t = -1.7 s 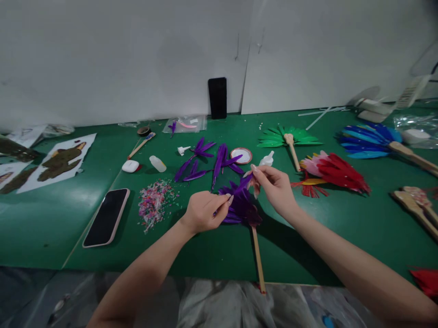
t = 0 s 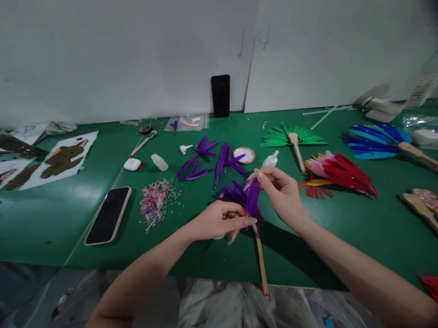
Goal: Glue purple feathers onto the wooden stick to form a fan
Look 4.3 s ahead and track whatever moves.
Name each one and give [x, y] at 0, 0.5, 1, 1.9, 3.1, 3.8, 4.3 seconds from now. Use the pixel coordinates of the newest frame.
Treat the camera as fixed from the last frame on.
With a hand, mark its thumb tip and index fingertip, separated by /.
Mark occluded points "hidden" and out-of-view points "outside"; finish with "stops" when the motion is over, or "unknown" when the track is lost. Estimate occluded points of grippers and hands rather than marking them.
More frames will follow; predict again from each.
purple feather: [253, 197] [248, 193] [248, 196] [249, 195] [241, 184] [266, 187] [256, 183]
left hand: [256, 222]/[247, 230] [250, 220]/[241, 226] [251, 218]/[241, 225] [249, 216]/[240, 225] [245, 205]/[241, 215] [248, 184]/[245, 183] [256, 173]/[248, 179]
right hand: [257, 174]/[254, 179] [262, 169]/[254, 177] [253, 178]/[249, 181] [256, 178]/[253, 181] [259, 168]/[263, 170] [257, 195]/[262, 202] [275, 197]/[272, 201]

